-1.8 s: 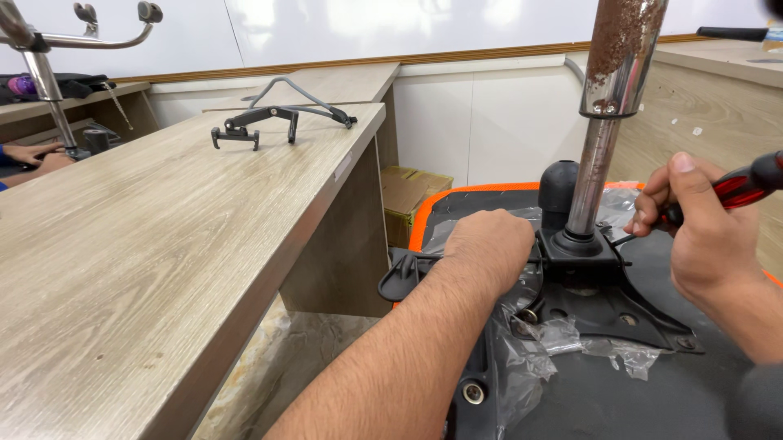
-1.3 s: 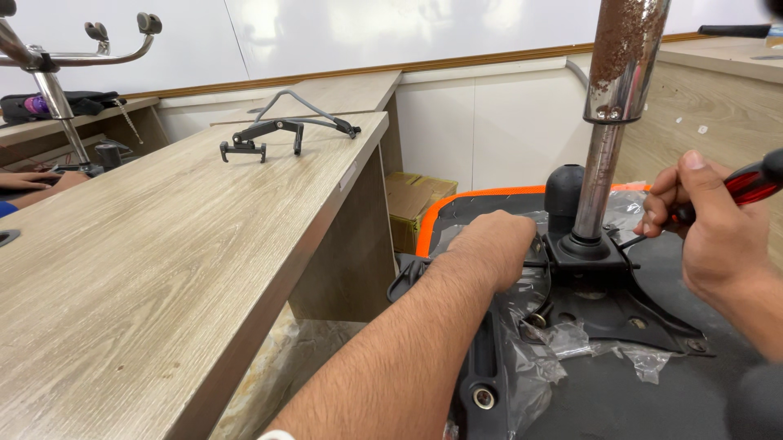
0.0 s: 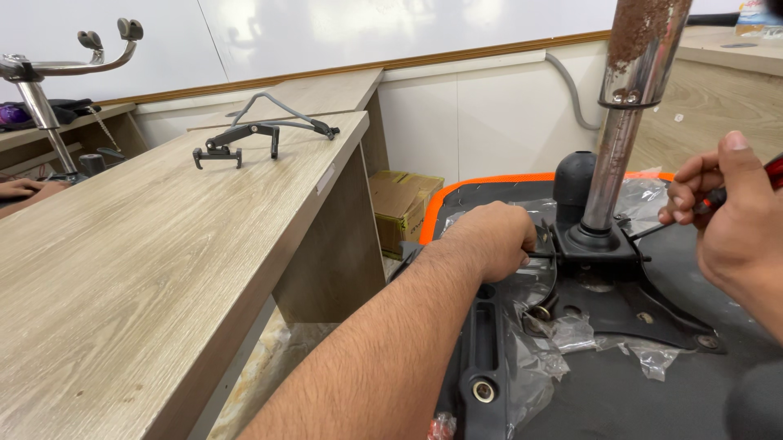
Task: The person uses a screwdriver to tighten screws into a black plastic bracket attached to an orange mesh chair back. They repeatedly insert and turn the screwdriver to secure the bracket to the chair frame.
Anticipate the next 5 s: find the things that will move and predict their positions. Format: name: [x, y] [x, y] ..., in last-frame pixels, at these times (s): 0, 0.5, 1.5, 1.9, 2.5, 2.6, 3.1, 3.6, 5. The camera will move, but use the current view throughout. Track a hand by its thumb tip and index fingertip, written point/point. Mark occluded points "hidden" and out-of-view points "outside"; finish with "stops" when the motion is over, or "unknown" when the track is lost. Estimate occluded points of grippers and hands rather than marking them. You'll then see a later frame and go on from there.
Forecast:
red and black screwdriver: [712, 200] [691, 199] [702, 206] [686, 215] [649, 219] [636, 232] [609, 242] [618, 231] [499, 227]
orange and black office chair: [597, 276] [575, 278] [574, 278] [573, 279] [573, 276] [572, 275] [569, 276] [574, 272] [568, 283]
left hand: [523, 263]/[529, 254] [524, 269]/[524, 258] [527, 272]/[516, 266] [526, 277]/[522, 256] [525, 277]/[523, 252] [526, 277]/[523, 252] [525, 259]/[524, 255] [532, 252]/[517, 248] [485, 267]/[487, 273]
right hand: [738, 136]/[685, 183] [730, 132]/[673, 176] [773, 151]/[688, 185] [776, 153]/[664, 186] [684, 147]/[630, 171] [642, 163]/[615, 176] [585, 187]/[588, 205] [603, 175]/[591, 192] [487, 186]/[495, 189]

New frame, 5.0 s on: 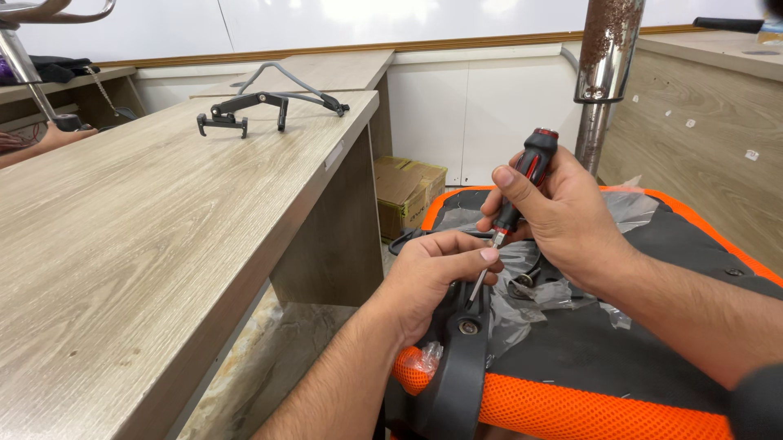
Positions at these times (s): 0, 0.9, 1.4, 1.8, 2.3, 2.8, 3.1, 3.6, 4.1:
red and black screwdriver: [510, 213] [515, 229] [515, 226] [519, 226] [508, 225] [511, 230] [517, 233] [515, 235] [509, 239]
left hand: [493, 252]/[494, 258] [497, 279]/[495, 273] [494, 271]/[493, 265] [494, 280]/[489, 271] [490, 286]/[483, 269] [491, 295]/[486, 273] [486, 275]/[504, 276] [490, 279]/[498, 275] [487, 289]/[497, 282]
right hand: [502, 169]/[508, 174] [519, 177]/[510, 184] [520, 174]/[513, 176] [519, 186]/[513, 176] [565, 114]/[511, 162] [569, 114]/[530, 181] [562, 118]/[547, 184] [551, 112]/[521, 187] [522, 121]/[541, 185]

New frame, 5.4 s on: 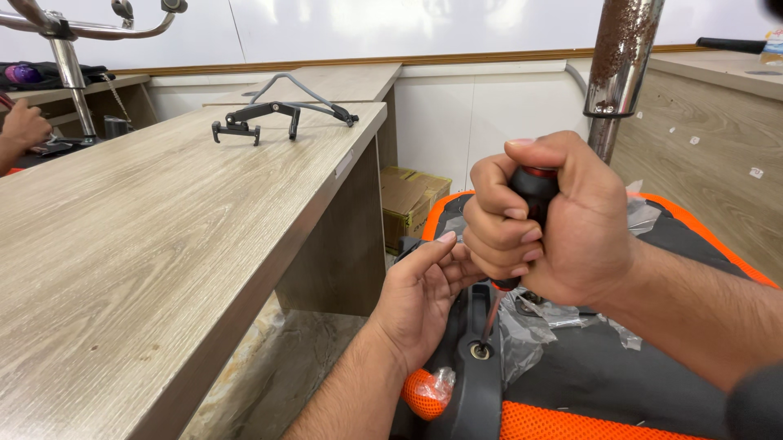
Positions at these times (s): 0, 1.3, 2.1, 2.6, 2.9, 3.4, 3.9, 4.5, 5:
red and black screwdriver: [513, 254] [511, 252] [513, 242] [511, 259] [498, 240] [507, 248] [501, 243] [502, 239] [515, 242]
left hand: [445, 233]/[493, 251] [468, 242]/[495, 259] [470, 244]/[500, 267] [468, 253]/[502, 266] [471, 247]/[499, 264] [471, 251]/[505, 262] [473, 247]/[502, 259] [477, 252]/[505, 265] [482, 255]/[510, 271]
right hand: [518, 142]/[536, 209] [534, 138]/[511, 194] [546, 119]/[522, 181] [506, 131]/[540, 217] [530, 120]/[494, 182] [500, 133]/[528, 193] [518, 119]/[497, 178] [540, 120]/[506, 178] [554, 88]/[532, 187]

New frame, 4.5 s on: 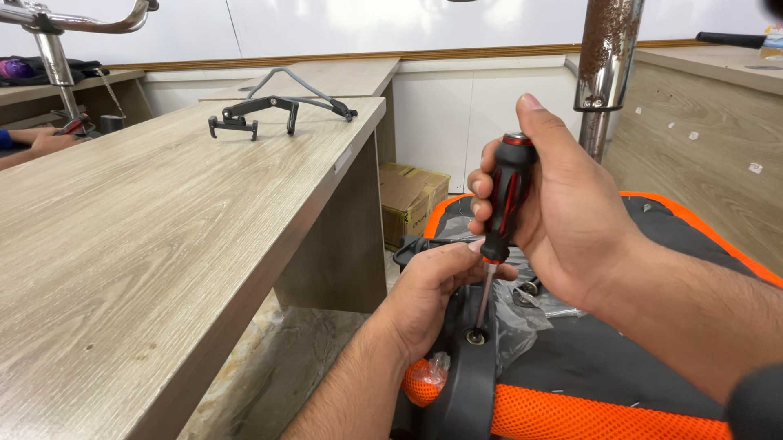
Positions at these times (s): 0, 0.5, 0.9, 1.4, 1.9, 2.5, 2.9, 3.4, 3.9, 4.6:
left hand: [474, 246]/[503, 259] [480, 249]/[508, 264] [484, 254]/[506, 269] [496, 281]/[501, 274] [498, 283]/[506, 282] [507, 295]/[496, 299] [508, 298]/[499, 297] [507, 298]/[496, 295] [497, 286]/[491, 287] [506, 289]/[503, 290]
right hand: [537, 112]/[504, 171] [552, 78]/[530, 179] [543, 117]/[520, 169] [552, 115]/[516, 168] [545, 115]/[507, 176] [533, 119]/[506, 174] [518, 108]/[521, 170] [516, 112]/[512, 167] [535, 109]/[505, 163] [531, 112]/[512, 172]

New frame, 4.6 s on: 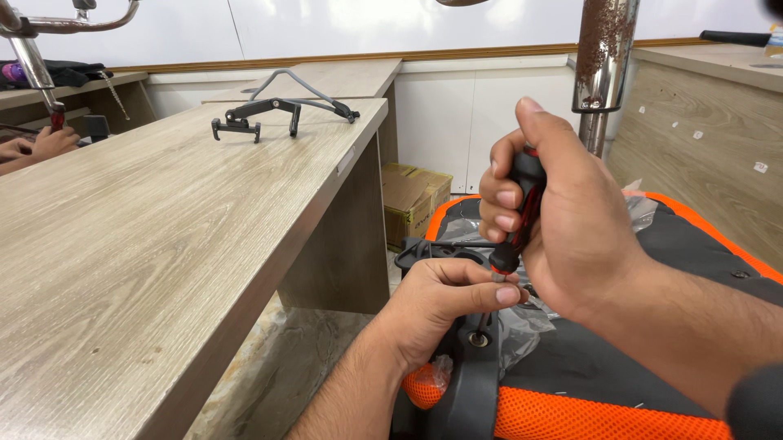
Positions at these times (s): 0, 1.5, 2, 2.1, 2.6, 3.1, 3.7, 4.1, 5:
red and black screwdriver: [508, 244] [513, 242] [511, 244] [507, 244] [513, 244] [505, 257] [506, 247] [508, 251] [547, 205]
orange and black office chair: [580, 277] [580, 277] [580, 277] [580, 277] [580, 277] [580, 277] [580, 277] [584, 284] [597, 257]
left hand: [511, 293]/[508, 294] [510, 288]/[508, 290] [516, 297]/[494, 290] [510, 293]/[492, 288] [507, 284]/[510, 286] [504, 306]/[500, 291] [509, 297]/[500, 299] [508, 308]/[488, 326] [550, 263]/[521, 293]
right hand: [536, 117]/[517, 177] [530, 92]/[519, 173] [499, 116]/[516, 166] [528, 130]/[511, 170] [511, 116]/[519, 162] [500, 148]/[529, 197] [524, 121]/[508, 171] [531, 125]/[522, 179] [559, 90]/[562, 134]

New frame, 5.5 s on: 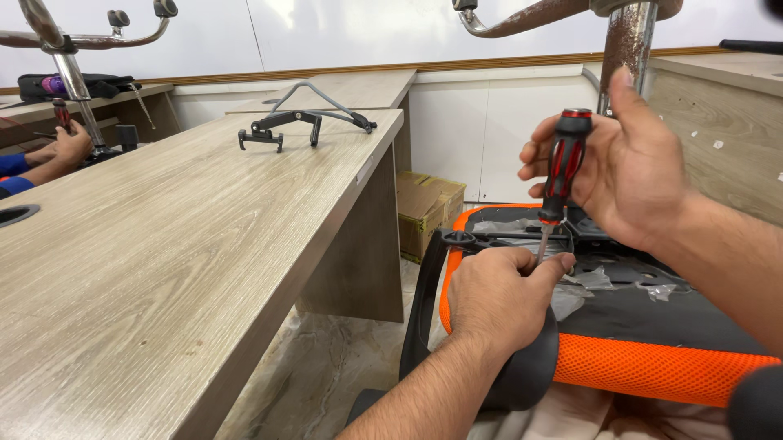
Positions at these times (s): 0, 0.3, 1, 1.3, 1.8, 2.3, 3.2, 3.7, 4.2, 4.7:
red and black screwdriver: [554, 203] [556, 202] [536, 198] [576, 183] [581, 193] [580, 201] [588, 198] [584, 196] [599, 193] [610, 194]
orange and black office chair: [612, 254] [606, 255] [642, 268] [679, 276] [696, 288] [699, 292] [686, 293] [687, 294] [694, 296] [699, 289]
left hand: [573, 260]/[544, 297] [572, 259]/[549, 295] [559, 253]/[528, 284] [589, 243]/[563, 257] [589, 258]/[560, 277] [580, 269]/[558, 278] [583, 272]/[554, 274] [574, 256]/[563, 247] [584, 256]/[574, 261] [596, 270]/[566, 268]
right hand: [634, 87]/[556, 144] [626, 129]/[644, 129] [641, 173]/[647, 185] [697, 183]/[707, 192] [712, 186]/[727, 197] [703, 185]/[773, 148] [649, 77]/[603, 121] [637, 86]/[607, 112] [701, 88]/[626, 125] [640, 130]/[623, 139]

